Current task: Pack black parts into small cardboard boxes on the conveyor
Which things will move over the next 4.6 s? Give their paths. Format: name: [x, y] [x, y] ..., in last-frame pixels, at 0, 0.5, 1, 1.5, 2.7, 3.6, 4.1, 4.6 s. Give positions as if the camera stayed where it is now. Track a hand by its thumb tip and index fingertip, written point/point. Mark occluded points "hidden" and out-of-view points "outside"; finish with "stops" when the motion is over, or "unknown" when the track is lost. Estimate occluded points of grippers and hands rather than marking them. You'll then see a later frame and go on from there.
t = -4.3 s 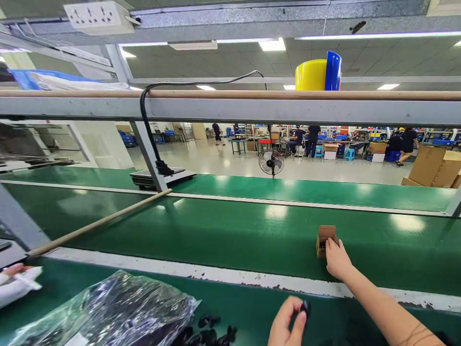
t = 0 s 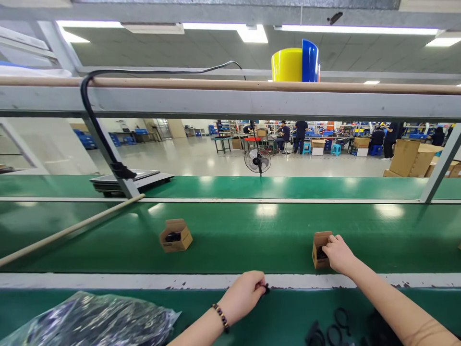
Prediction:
small open cardboard box: [322, 250] [310, 252] [284, 255] [184, 254] stops
small open cardboard box: hidden hidden hidden hidden [373, 252] [373, 252] [346, 243] [339, 241]
round black plastic part: [266, 288] [307, 245] hidden hidden hidden hidden hidden hidden
round black plastic part: hidden hidden hidden hidden [250, 321] [252, 319] [261, 305] [330, 239]
black ring strap: hidden hidden hidden hidden [344, 285] [362, 240] [345, 244] hidden
left hand: [261, 288]/[262, 294] [303, 244]/[305, 246] [271, 252]/[279, 244] [229, 343]/outside [240, 323]/[247, 331] [243, 320]/[249, 327] [255, 305]/[257, 315] [326, 238]/[327, 242]
right hand: [330, 255]/[328, 255] [314, 261]/[309, 256] [305, 263]/[294, 250] [298, 287]/[296, 298] [357, 293]/[351, 295] [371, 243]/[363, 239] [357, 249]/[347, 243] [339, 251]/[331, 243]

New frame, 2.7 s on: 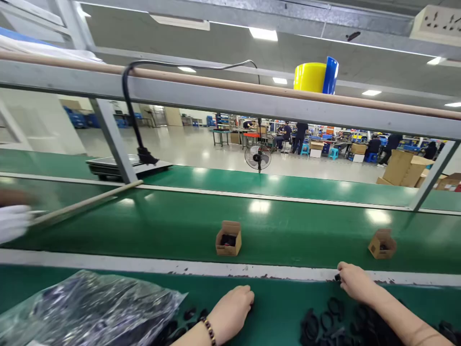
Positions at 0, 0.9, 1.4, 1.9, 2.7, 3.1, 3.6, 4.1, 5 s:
small open cardboard box: [382, 245] [382, 245] [352, 232] [357, 228] [317, 228] [201, 221] stops
round black plastic part: [252, 305] [253, 303] [263, 291] [328, 237] hidden hidden hidden hidden hidden
black ring strap: [338, 279] [356, 240] [340, 243] hidden hidden hidden hidden hidden hidden
left hand: [243, 306]/[249, 314] [246, 304]/[250, 311] [258, 291]/[260, 300] [325, 235]/[325, 239] [301, 244]/[300, 242] [252, 260]/[259, 258] [203, 338]/[199, 333] [217, 319]/[213, 324] [217, 317]/[226, 306]
right hand: [349, 286]/[344, 287] [364, 243]/[357, 239] [351, 248]/[342, 242] [335, 249]/[327, 241] [309, 248]/[303, 241] [309, 256]/[297, 248] [315, 290]/[313, 299] [321, 333]/[311, 333] [316, 301]/[309, 304]

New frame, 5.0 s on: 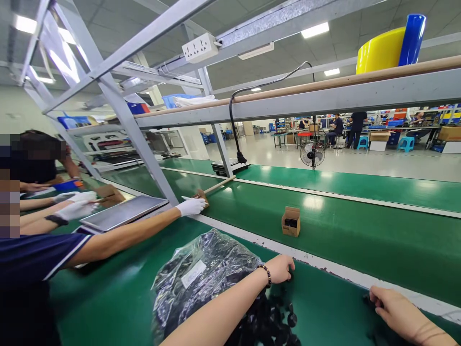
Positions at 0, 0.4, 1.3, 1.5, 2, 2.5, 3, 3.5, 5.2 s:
small open cardboard box: hidden hidden outside outside outside outside [449, 253] [437, 241] [317, 233]
round black plastic part: [291, 272] [289, 274] [295, 272] [298, 270] [300, 260] [308, 258] [354, 256] hidden hidden
black ring strap: [370, 301] [368, 297] [366, 290] [372, 287] outside [440, 263] hidden hidden hidden
left hand: [287, 281]/[292, 275] [293, 269]/[292, 274] [292, 271]/[295, 275] [292, 268]/[294, 274] [297, 257]/[296, 262] [305, 255]/[304, 260] [350, 253]/[349, 259] [395, 246]/[393, 247] [297, 310]/[293, 288]

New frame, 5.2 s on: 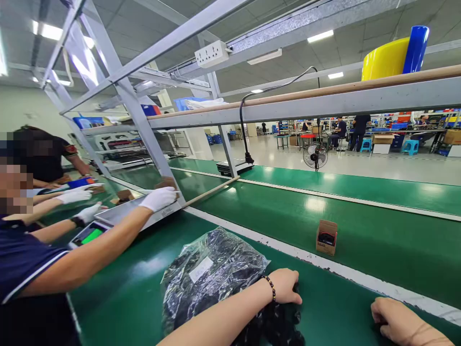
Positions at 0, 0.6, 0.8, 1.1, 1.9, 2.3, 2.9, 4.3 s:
small open cardboard box: outside outside outside outside [399, 246] [381, 243] [352, 242] [352, 242]
black ring strap: hidden [373, 317] [409, 278] [439, 258] hidden hidden hidden hidden
round black plastic part: [296, 286] [297, 289] [297, 290] [298, 291] [388, 247] [376, 245] hidden hidden
left hand: [301, 306]/[297, 285] [291, 299]/[298, 302] [290, 294]/[295, 300] [290, 295]/[297, 296] [385, 246]/[384, 249] [370, 248]/[372, 243] [298, 262]/[301, 265] [343, 322]/[345, 315]
right hand: [393, 330]/[380, 326] [389, 322]/[377, 319] [417, 275]/[408, 274] [450, 252]/[444, 253] [408, 262]/[396, 249] [388, 255]/[379, 246] [371, 255]/[356, 242] [409, 306]/[394, 307]

